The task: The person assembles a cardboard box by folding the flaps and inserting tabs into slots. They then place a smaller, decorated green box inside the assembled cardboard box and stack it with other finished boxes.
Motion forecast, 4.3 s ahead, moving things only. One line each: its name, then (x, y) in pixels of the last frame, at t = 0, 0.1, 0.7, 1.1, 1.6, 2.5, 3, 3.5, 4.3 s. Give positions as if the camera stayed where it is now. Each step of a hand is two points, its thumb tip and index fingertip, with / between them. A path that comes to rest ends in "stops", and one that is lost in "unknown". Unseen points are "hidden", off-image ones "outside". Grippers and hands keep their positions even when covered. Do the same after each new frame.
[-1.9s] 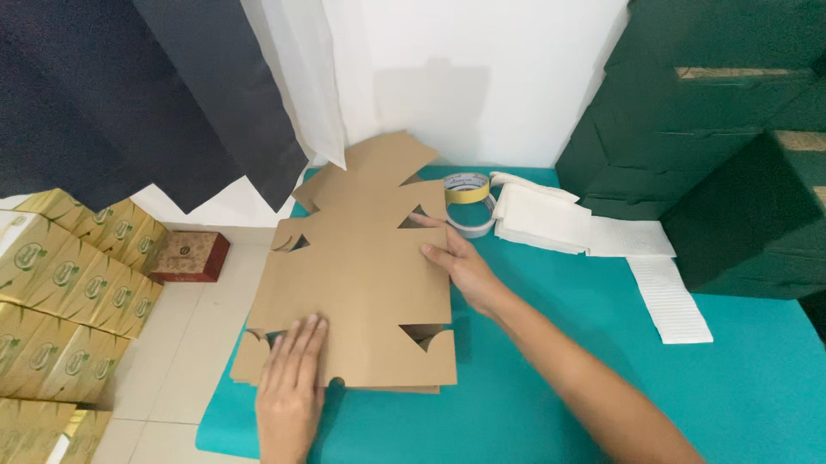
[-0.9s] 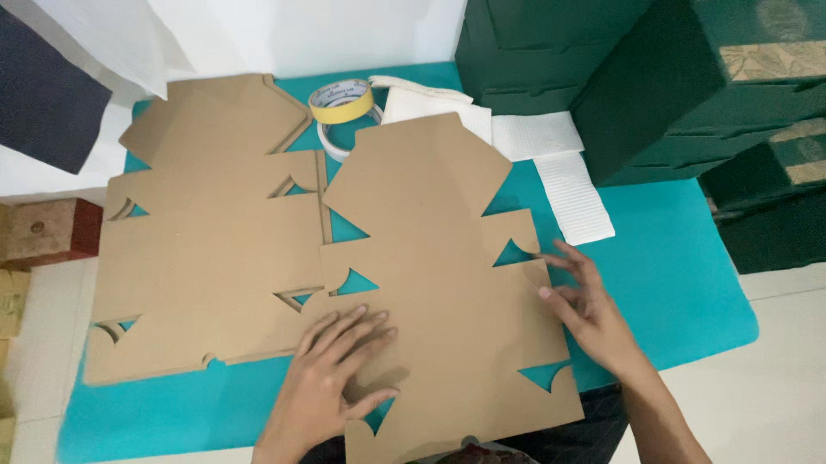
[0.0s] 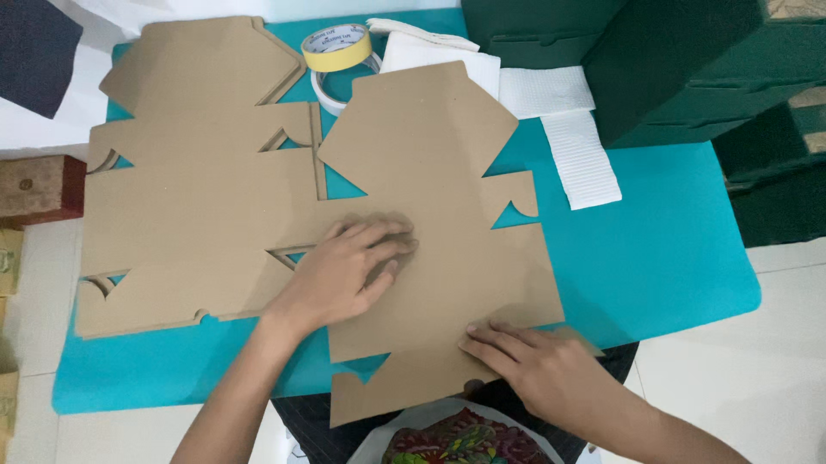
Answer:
green and brown cardboard box blank: (432, 238) (433, 236) (427, 215) (431, 212) (428, 212) (423, 174) (430, 189) stops
left hand: (393, 268)/(413, 249) (394, 269)/(413, 250) (402, 316)/(411, 247) (428, 370)/(431, 326) (410, 375)/(410, 326) (409, 312)/(395, 259) (489, 341)/(486, 326) (500, 362)/(505, 315) (491, 369)/(476, 328)
right hand: (507, 366)/(465, 340) (501, 351)/(474, 340) (464, 311)/(466, 266) (453, 362)/(437, 328) (508, 346)/(499, 308) (515, 298)/(529, 236) (551, 310)/(548, 287) (573, 326)/(585, 287) (511, 347)/(528, 298)

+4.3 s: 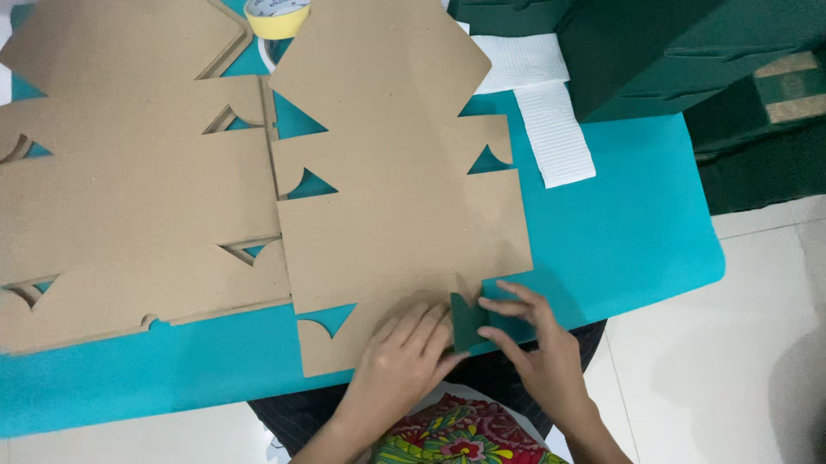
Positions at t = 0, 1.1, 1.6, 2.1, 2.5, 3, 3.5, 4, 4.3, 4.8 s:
left hand: (466, 357)/(450, 316) (455, 353)/(459, 324) (456, 353)/(463, 319) (323, 362)/(291, 374) (355, 373)/(313, 330) (354, 374)/(301, 349) (376, 372)/(377, 342) (384, 375)/(394, 338) (388, 373)/(384, 342) (387, 368)/(385, 349)
right hand: (486, 333)/(503, 282) (483, 322)/(483, 280) (483, 325)/(489, 281) (443, 357)/(418, 330) (412, 363)/(380, 328) (414, 361)/(381, 329) (419, 354)/(417, 334) (446, 318)/(428, 302) (448, 315)/(426, 306) (443, 319)/(424, 313)

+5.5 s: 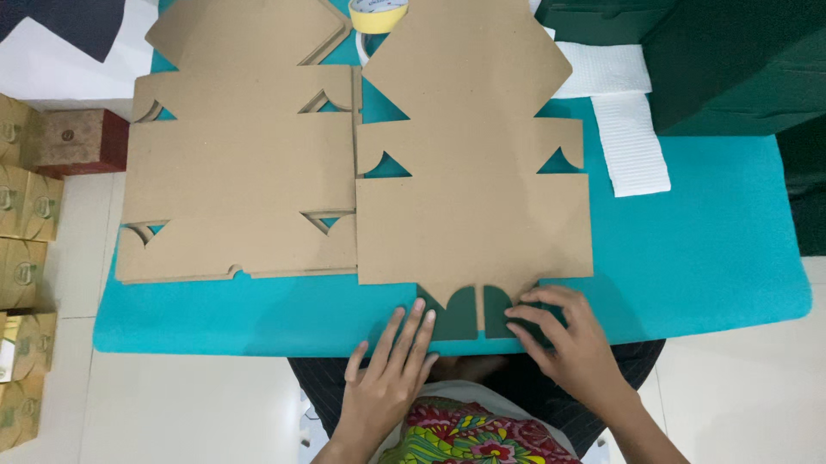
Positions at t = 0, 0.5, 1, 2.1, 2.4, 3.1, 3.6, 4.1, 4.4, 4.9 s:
green and brown cardboard box blank: (472, 161) (471, 199) (475, 194) (476, 198) (478, 222) (489, 219) (497, 197) stops
left hand: (435, 353)/(434, 314) (424, 363)/(442, 329) (429, 319)/(417, 320) (479, 332)/(468, 266) (478, 368)/(469, 298) (325, 266)/(339, 222) (491, 299)/(484, 225) (485, 286)/(475, 220) (467, 275)/(456, 215) (460, 272)/(452, 215)
right hand: (513, 330)/(510, 311) (547, 354)/(519, 336) (532, 322)/(552, 329) (471, 337)/(486, 268) (484, 367)/(483, 300) (533, 253)/(545, 255) (514, 198)/(518, 182) (464, 294)/(480, 223) (507, 261)/(516, 203) (522, 244)/(544, 187)

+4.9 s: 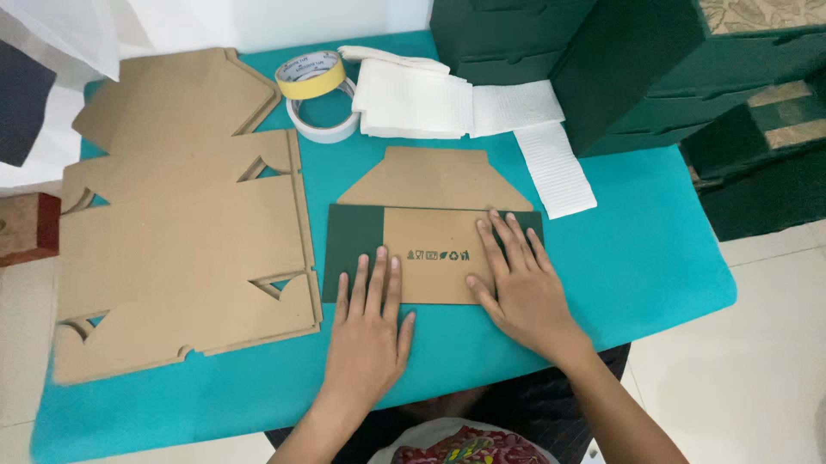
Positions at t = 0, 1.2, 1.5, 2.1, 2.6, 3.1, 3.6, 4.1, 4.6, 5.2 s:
green and brown cardboard box blank: (436, 232) (444, 252) (444, 263) (408, 257) (397, 239) (399, 240) (398, 237) (395, 231) stops
left hand: (416, 311)/(399, 258) (470, 390)/(430, 296) (373, 381)/(415, 317) (280, 244)/(286, 245) (415, 375)/(354, 294) (404, 357)/(421, 307) (386, 329)/(390, 311) (368, 278)/(316, 278) (406, 320)/(417, 288) (383, 323)/(408, 292)
right hand: (470, 275)/(480, 219) (472, 317)/(469, 291) (477, 337)/(465, 309) (494, 391)/(472, 330) (451, 408)/(434, 327) (501, 358)/(460, 326) (504, 291)/(493, 277) (462, 235)/(478, 183) (443, 302)/(421, 280) (483, 290)/(462, 261)

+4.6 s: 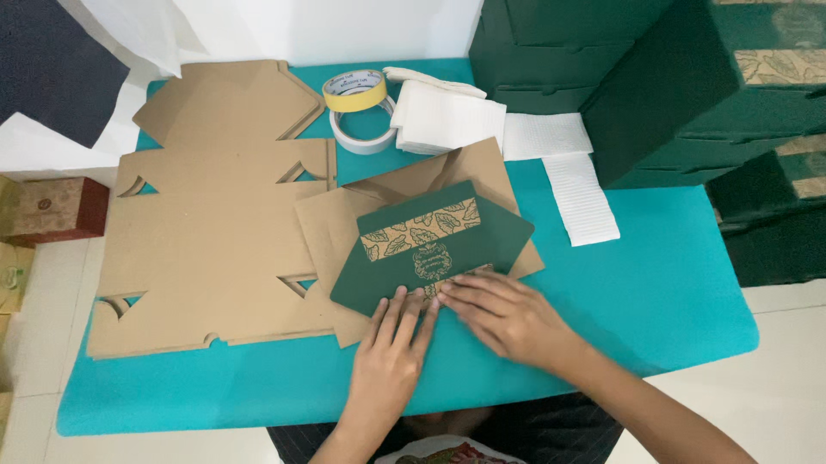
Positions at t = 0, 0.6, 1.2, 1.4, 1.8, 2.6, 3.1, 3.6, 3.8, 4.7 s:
green and brown cardboard box blank: (421, 242) (416, 243) (416, 241) (420, 249) (423, 244) (421, 273) (423, 273) (422, 277) (426, 285) (428, 223)
left hand: (422, 333)/(436, 302) (399, 334)/(427, 306) (401, 322)/(357, 253) (399, 328)/(362, 249) (411, 312)/(355, 254) (422, 419)/(425, 406) (414, 426)/(426, 407) (405, 428)/(424, 407) (402, 438)/(423, 414) (415, 362)/(420, 345)
right hand: (461, 319)/(442, 295) (500, 311)/(482, 280) (447, 216)/(459, 179) (449, 227)/(455, 192) (472, 229)/(485, 215) (507, 389)/(473, 370) (504, 332)/(482, 297) (452, 165)/(446, 132) (455, 169)/(451, 138) (486, 136)/(502, 79)

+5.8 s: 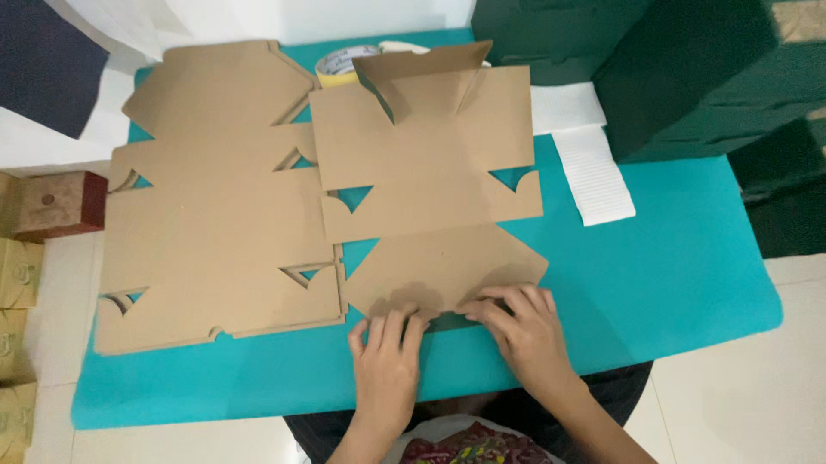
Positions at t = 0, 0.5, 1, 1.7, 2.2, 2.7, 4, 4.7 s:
green and brown cardboard box blank: (432, 200) (433, 197) (434, 196) (443, 208) (448, 211) (454, 229) (440, 238) (440, 239)
left hand: (419, 332)/(429, 317) (420, 356)/(433, 325) (415, 366)/(427, 331) (489, 348)/(495, 332) (509, 360)/(498, 361) (515, 408)/(496, 404) (353, 339)/(344, 350) (362, 361)/(361, 326)
right hand: (473, 319)/(463, 307) (482, 350)/(466, 320) (509, 334)/(497, 314) (546, 317)/(550, 310) (541, 295)/(554, 259) (565, 321)/(544, 297) (407, 329)/(405, 315) (403, 313)/(379, 317)

